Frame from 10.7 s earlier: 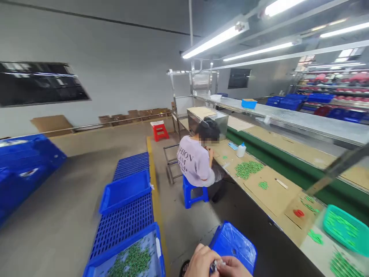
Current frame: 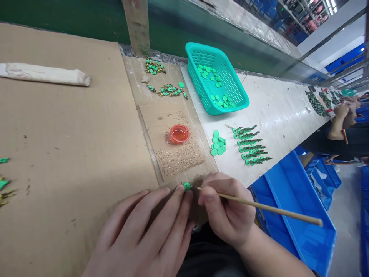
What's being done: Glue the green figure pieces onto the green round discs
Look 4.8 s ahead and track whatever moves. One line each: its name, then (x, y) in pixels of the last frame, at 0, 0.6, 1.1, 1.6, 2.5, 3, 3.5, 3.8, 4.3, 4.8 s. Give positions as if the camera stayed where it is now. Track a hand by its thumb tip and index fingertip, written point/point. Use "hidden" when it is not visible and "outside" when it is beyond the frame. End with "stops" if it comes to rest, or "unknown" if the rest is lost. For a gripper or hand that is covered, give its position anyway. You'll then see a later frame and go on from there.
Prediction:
wooden glue applicator stick: (257, 205) (227, 133) (224, 129) (224, 127) (264, 194) (250, 198) (249, 196) (256, 182) (259, 177) (232, 179)
green round disc: (187, 185) (185, 186) hidden hidden (187, 186) (188, 186) (187, 186) (188, 187) (189, 194) (190, 194)
left hand: (189, 224)/(191, 200) (186, 216)/(187, 197) unknown
right hand: (204, 191)/(203, 202) (190, 127)/(192, 147) (189, 127)/(190, 147) (190, 126)/(191, 144) (211, 184)/(210, 192) (201, 194)/(204, 204) (200, 192)/(203, 203) (218, 183)/(217, 192) (236, 177)/(228, 186) (208, 189)/(208, 198)

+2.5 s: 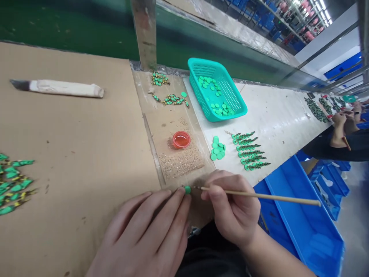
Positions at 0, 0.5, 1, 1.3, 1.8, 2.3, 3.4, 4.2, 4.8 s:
wooden glue applicator stick: (257, 195) (246, 200) (244, 198) (251, 185) (254, 180) (229, 182) (222, 180) (212, 215) (209, 216)
left hand: (186, 225)/(191, 203) (183, 228)/(190, 207) (182, 230)/(189, 208) (185, 226)/(189, 206) (187, 221)/(193, 210) (183, 215)/(191, 206) (184, 218)/(191, 205) (187, 249)/(195, 227) unknown
right hand: (209, 187)/(208, 194) (200, 196)/(203, 205) (199, 194)/(202, 205) (216, 185)/(215, 194) (232, 180)/(225, 189) (206, 191)/(206, 200) (196, 192)/(200, 205) (194, 206)/(191, 212) (193, 213)/(192, 214)

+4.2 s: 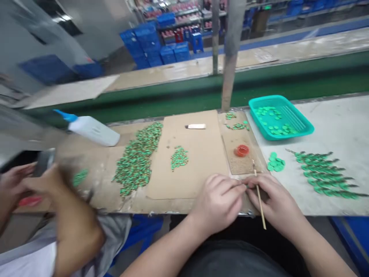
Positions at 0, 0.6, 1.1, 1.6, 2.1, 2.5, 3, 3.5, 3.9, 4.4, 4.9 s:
wooden glue applicator stick: (259, 196) (258, 197) (258, 203) (263, 201) (266, 199) (282, 211) (296, 229) (288, 184) (272, 167) stops
small green and gold figure piece: hidden hidden hidden (151, 149) (181, 140) (245, 190) (254, 206) (244, 182) (246, 179) stops
left hand: (240, 196)/(245, 190) (156, 149)/(150, 149) (157, 148)/(151, 149) (159, 147)/(155, 151) (183, 140)/(178, 143) (233, 188)/(237, 191) (254, 206)/(248, 203) (243, 180)/(239, 181) (244, 176)/(244, 177) (244, 177)/(247, 178) (244, 177)/(248, 178)
right hand: (246, 187)/(244, 188) (245, 190)/(245, 191) (245, 198)/(246, 192) (250, 189)/(251, 192) (255, 187)/(254, 190) (248, 192)/(243, 204) (257, 215)/(258, 224) (286, 185)/(283, 180) (266, 180)/(266, 185) stops

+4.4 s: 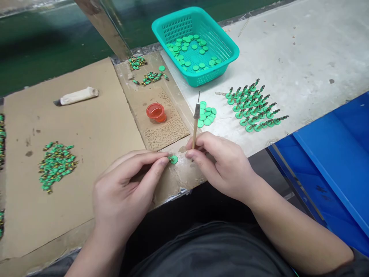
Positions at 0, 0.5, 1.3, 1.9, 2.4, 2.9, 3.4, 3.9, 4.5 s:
wooden glue applicator stick: (195, 127) (192, 127) (195, 117) (180, 120) (205, 110) (181, 114) (158, 121) (219, 132) (216, 149)
green round disc: (174, 159) (174, 159) (175, 161) (176, 161) (176, 161) (176, 162) (174, 164) (171, 167) (163, 190)
small green and gold figure piece: (170, 158) (172, 158) hidden hidden (174, 162) (175, 162) (171, 165) (165, 168) (143, 191)
left hand: (163, 159)/(168, 159) (165, 159)/(170, 159) (171, 160)/(174, 159) (169, 162)/(173, 161) (170, 163)/(175, 160) (170, 166)/(177, 163) (170, 165)/(174, 165) (160, 166)/(167, 163) (141, 194)/(152, 176)
right hand: (187, 153)/(190, 159) (188, 153)/(189, 158) (172, 155)/(176, 159) (167, 161)/(170, 165) (177, 147)/(185, 156) (165, 157)/(172, 162) (166, 155)/(179, 165) (195, 151)/(203, 155) (197, 169)/(200, 179)

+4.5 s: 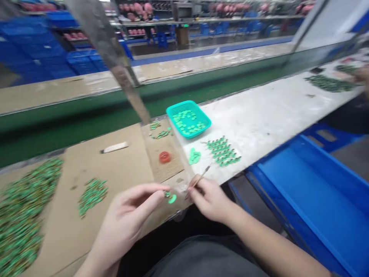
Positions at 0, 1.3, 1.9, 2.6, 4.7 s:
wooden glue applicator stick: (200, 178) (243, 195) (231, 194) (221, 182) (172, 179)
green round disc: (172, 199) hidden (220, 136) stops
small green and gold figure piece: (168, 194) (192, 129) (221, 133) stops
left hand: (169, 192)/(168, 192) (195, 132)/(191, 133) (185, 164)/(185, 164) (164, 191)/(163, 198) (165, 213)/(172, 200)
right hand: (190, 191)/(191, 197) (235, 199)/(235, 207) (228, 199)/(226, 168) (219, 179)/(207, 184) (166, 180)/(159, 183)

